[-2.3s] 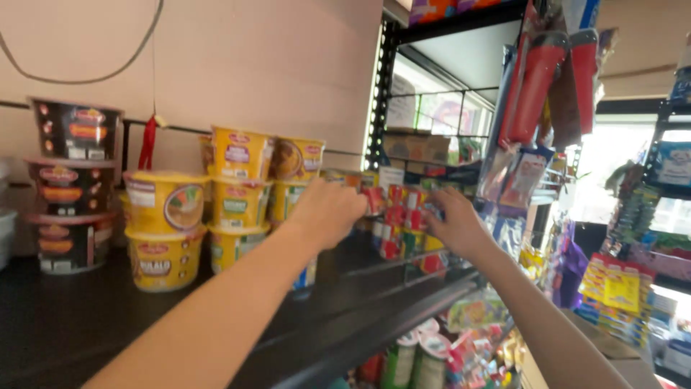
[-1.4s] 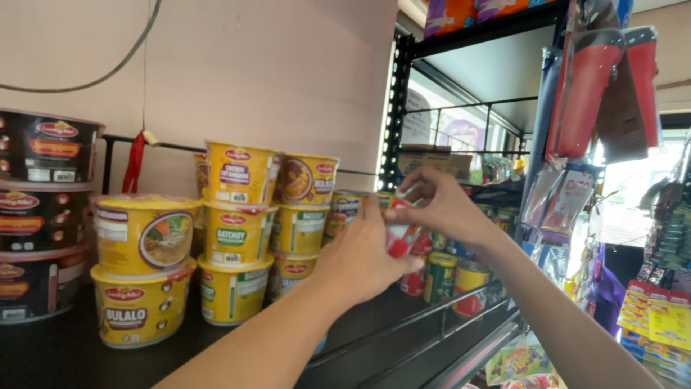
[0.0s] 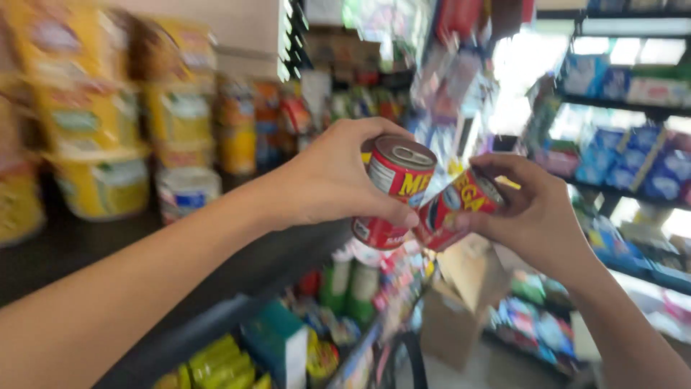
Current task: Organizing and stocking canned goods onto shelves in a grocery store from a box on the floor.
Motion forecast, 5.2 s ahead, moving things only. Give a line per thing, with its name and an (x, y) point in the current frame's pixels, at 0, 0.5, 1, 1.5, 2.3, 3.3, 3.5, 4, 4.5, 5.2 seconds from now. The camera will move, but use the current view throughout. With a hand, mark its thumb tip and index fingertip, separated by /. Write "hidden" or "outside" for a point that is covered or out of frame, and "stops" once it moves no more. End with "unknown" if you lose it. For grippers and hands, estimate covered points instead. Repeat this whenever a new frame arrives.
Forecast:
red Mega sardine can: (392, 192) outside outside outside outside outside outside outside stops
red Mega sardine can: (458, 207) outside outside outside outside outside outside outside stops
left hand: (412, 219)/(417, 148) outside outside outside outside outside outside outside outside outside
right hand: (462, 217)/(475, 164) outside outside outside outside outside outside outside outside outside

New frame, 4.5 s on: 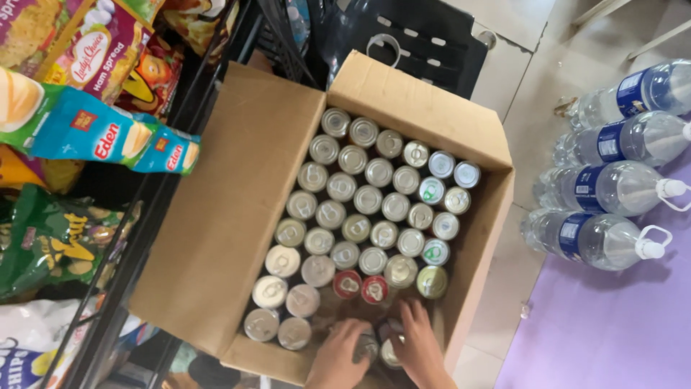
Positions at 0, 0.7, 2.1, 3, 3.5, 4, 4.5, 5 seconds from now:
wide can with silver lid: (393, 348) (361, 351) hidden hidden hidden hidden hidden hidden
wide can with silver lid: (365, 347) (329, 339) hidden hidden hidden hidden hidden hidden
left hand: (365, 351)/(365, 322) (337, 354)/(345, 335) unknown
right hand: (392, 330)/(399, 296) (370, 347)/(370, 332) unknown

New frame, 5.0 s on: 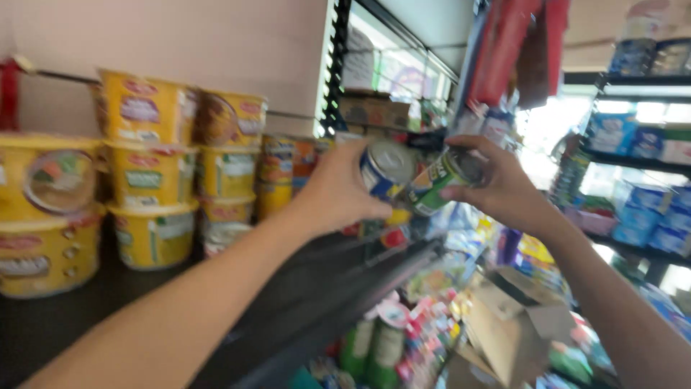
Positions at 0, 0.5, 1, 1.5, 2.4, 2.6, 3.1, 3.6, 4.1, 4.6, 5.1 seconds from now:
blue-label can: (385, 170) outside outside outside outside outside outside outside outside outside outside
green sardine can: (444, 180) outside outside outside outside outside outside outside outside stops
left hand: (391, 210)/(385, 152) outside outside outside outside outside outside outside outside outside outside
right hand: (443, 194)/(447, 140) outside outside outside outside outside outside outside outside outside outside

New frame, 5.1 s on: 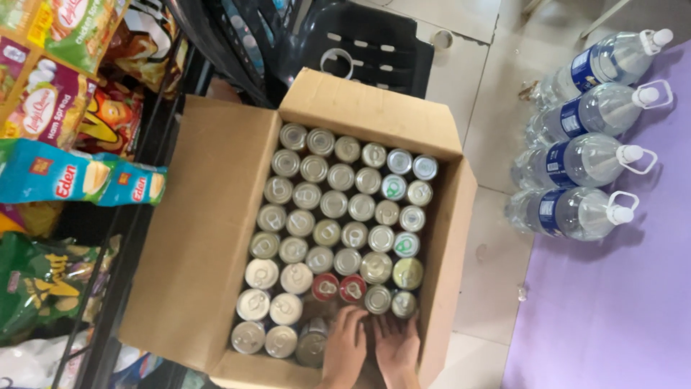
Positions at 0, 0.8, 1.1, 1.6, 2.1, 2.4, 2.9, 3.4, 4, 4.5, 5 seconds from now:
blue-label can: (404, 304) (389, 295) stops
left hand: (362, 327)/(363, 311) (319, 324)/(319, 307) (273, 311)/(259, 313) unknown
right hand: (414, 317)/(396, 307) (366, 337)/(366, 317) (394, 289)/(391, 272) unknown

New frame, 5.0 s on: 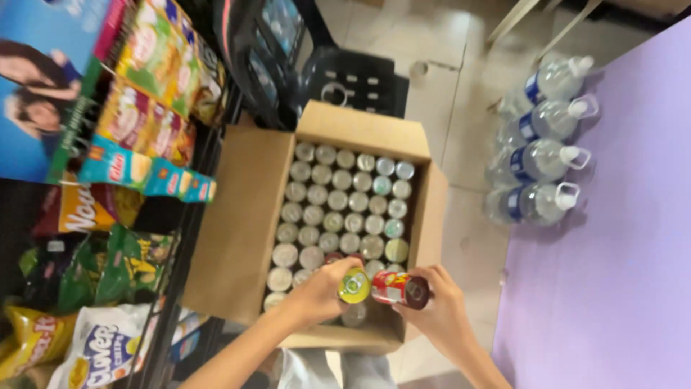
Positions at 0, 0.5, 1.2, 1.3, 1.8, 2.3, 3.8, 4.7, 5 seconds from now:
green can with yellow lid: (353, 285) (341, 285) (338, 277) (338, 274) (327, 272) stops
red can with dark red lid: (399, 290) (366, 268) (359, 267) (349, 265) stops
left hand: (357, 303)/(362, 268) (333, 298)/(342, 271) (344, 290)/(340, 266) (350, 291)/(346, 267) (353, 297)/(362, 273) (318, 271)/(316, 266) unknown
right hand: (397, 306)/(409, 277) (360, 293)/(373, 279) (364, 296)/(372, 284) (376, 292)/(382, 294) (372, 292)/(361, 293) (389, 276)/(384, 272) unknown

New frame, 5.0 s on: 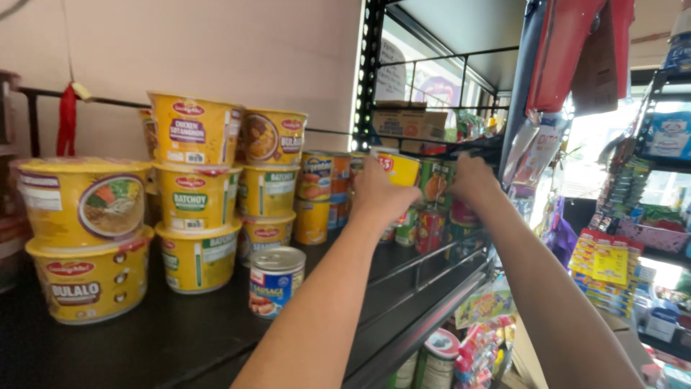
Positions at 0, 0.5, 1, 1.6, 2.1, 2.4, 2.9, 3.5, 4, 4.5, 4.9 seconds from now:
yellow and red 555 can: (397, 178) (471, 201) outside outside outside outside outside outside hidden hidden hidden
red Mega sardine can: (464, 203) (529, 211) outside outside outside outside outside outside hidden hidden hidden
left hand: (417, 195)/(382, 168) (491, 246)/(480, 168) outside outside outside outside outside outside outside (479, 287)/(470, 273) (399, 222)/(400, 227)
right hand: (442, 189)/(463, 161) (513, 222)/(553, 169) outside outside outside outside outside outside outside (521, 334)/(521, 305) (446, 206)/(446, 201)

